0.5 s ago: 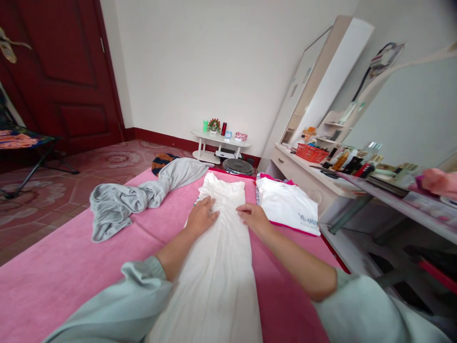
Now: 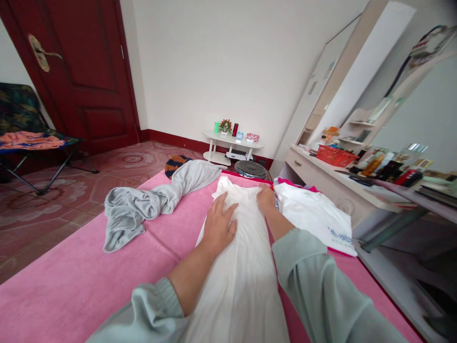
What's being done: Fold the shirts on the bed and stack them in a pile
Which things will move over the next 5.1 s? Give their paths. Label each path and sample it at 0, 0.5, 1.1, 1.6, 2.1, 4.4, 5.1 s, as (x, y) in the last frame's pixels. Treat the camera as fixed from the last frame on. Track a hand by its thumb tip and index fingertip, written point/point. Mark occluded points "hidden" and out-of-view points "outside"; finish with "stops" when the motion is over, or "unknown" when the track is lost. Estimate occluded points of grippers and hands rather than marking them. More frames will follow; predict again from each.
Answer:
white Popeye T-shirt: (237, 248) (237, 250) (238, 253) (229, 290) (233, 301) (232, 250) (232, 252)

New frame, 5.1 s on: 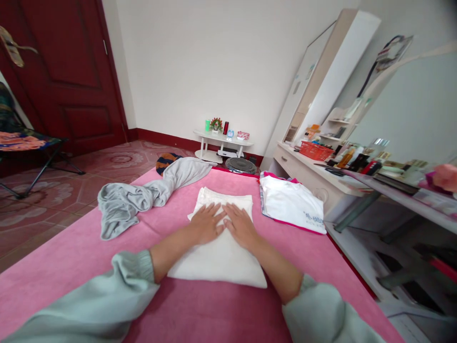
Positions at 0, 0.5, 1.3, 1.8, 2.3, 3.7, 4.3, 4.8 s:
white Popeye T-shirt: (221, 238) (219, 236) (220, 229) (214, 191) (242, 255) (206, 267) (208, 270) (219, 262)
left hand: (225, 227)/(227, 211) (209, 209)/(209, 198) (178, 230)/(188, 221) (169, 220)/(173, 204) (175, 220)/(175, 205) (160, 225)/(152, 236) (171, 252)/(160, 259) (217, 243)/(225, 241)
right hand: (226, 220)/(222, 206) (237, 213)/(242, 202) (209, 273)/(204, 255) (237, 157)/(234, 155) (314, 246)/(313, 240) (255, 256)/(250, 247) (236, 250)/(234, 248) (212, 265)/(224, 240)

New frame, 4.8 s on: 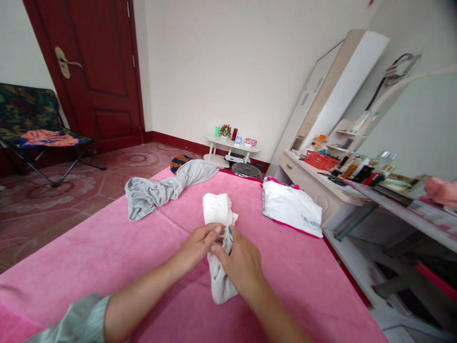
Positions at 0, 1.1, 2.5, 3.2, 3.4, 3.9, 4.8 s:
white Popeye T-shirt: (221, 243) (291, 201) (289, 201) (303, 200) stops
gray long-sleeved shirt: (166, 189) (166, 189) (166, 189) (166, 189) (166, 189) (169, 187) (200, 231)
left hand: (221, 226)/(227, 228) (201, 208)/(203, 208) (202, 212)/(205, 212) (203, 215)/(205, 217) (203, 220)/(207, 220) (166, 201)/(160, 185) (259, 308)/(249, 304)
right hand: (216, 245)/(226, 228) (308, 201)/(310, 197) (282, 200)/(287, 194) (221, 244)/(224, 226) (222, 245)/(222, 228) (223, 245)/(223, 229) (239, 228)/(240, 220)

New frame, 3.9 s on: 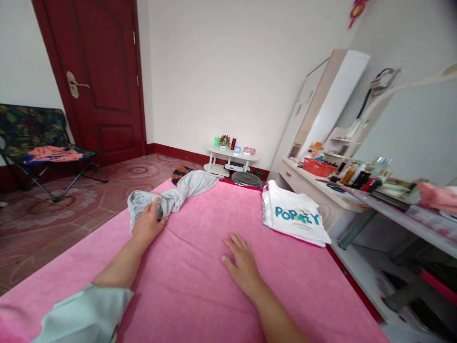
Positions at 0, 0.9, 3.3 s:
gray long-sleeved shirt: (170, 199) (199, 243) (232, 217)
left hand: (167, 214)/(162, 197) (261, 322)/(252, 319) (203, 214)/(210, 211)
right hand: (225, 257)/(224, 240) (240, 239)/(240, 231) (298, 217)/(299, 217)

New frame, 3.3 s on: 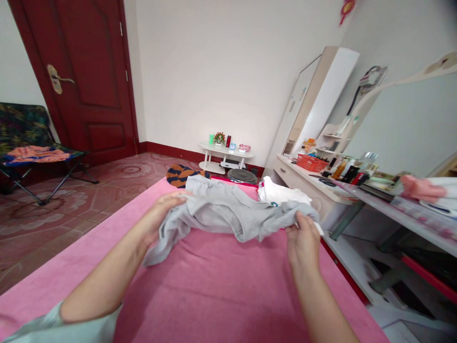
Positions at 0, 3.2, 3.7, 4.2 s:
gray long-sleeved shirt: (228, 213) (208, 254) (215, 242) (218, 240)
left hand: (200, 211)/(207, 208) (165, 168)/(164, 164) (137, 235)/(138, 230) (166, 219)/(164, 216)
right hand: (292, 211)/(293, 211) (291, 189)/(291, 187) (276, 242)/(276, 243) (277, 228)/(277, 227)

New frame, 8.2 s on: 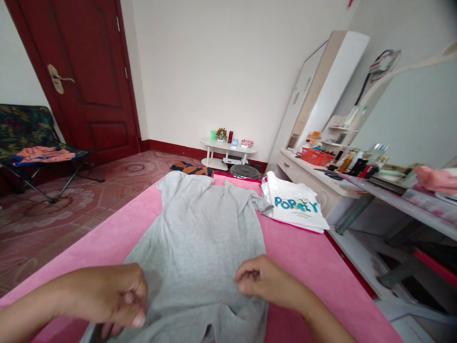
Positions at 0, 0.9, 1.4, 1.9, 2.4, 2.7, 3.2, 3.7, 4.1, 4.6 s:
gray long-sleeved shirt: (204, 252) (207, 249) (204, 242) (205, 248) (206, 255) (205, 261) (202, 261) (212, 266) (217, 253) (209, 249)
left hand: (146, 311)/(137, 319) (225, 231)/(222, 217) (233, 248)/(239, 234) (236, 257)/(244, 239) (238, 258)/(243, 240) (198, 304)/(215, 284) unknown
right hand: (239, 288)/(238, 290) (265, 220)/(262, 214) (299, 182)/(297, 179) (288, 220)/(280, 212) (262, 296)/(249, 296) (282, 314)/(263, 302) (266, 328)/(256, 331) outside (259, 223)/(256, 224) (246, 199)/(247, 194)

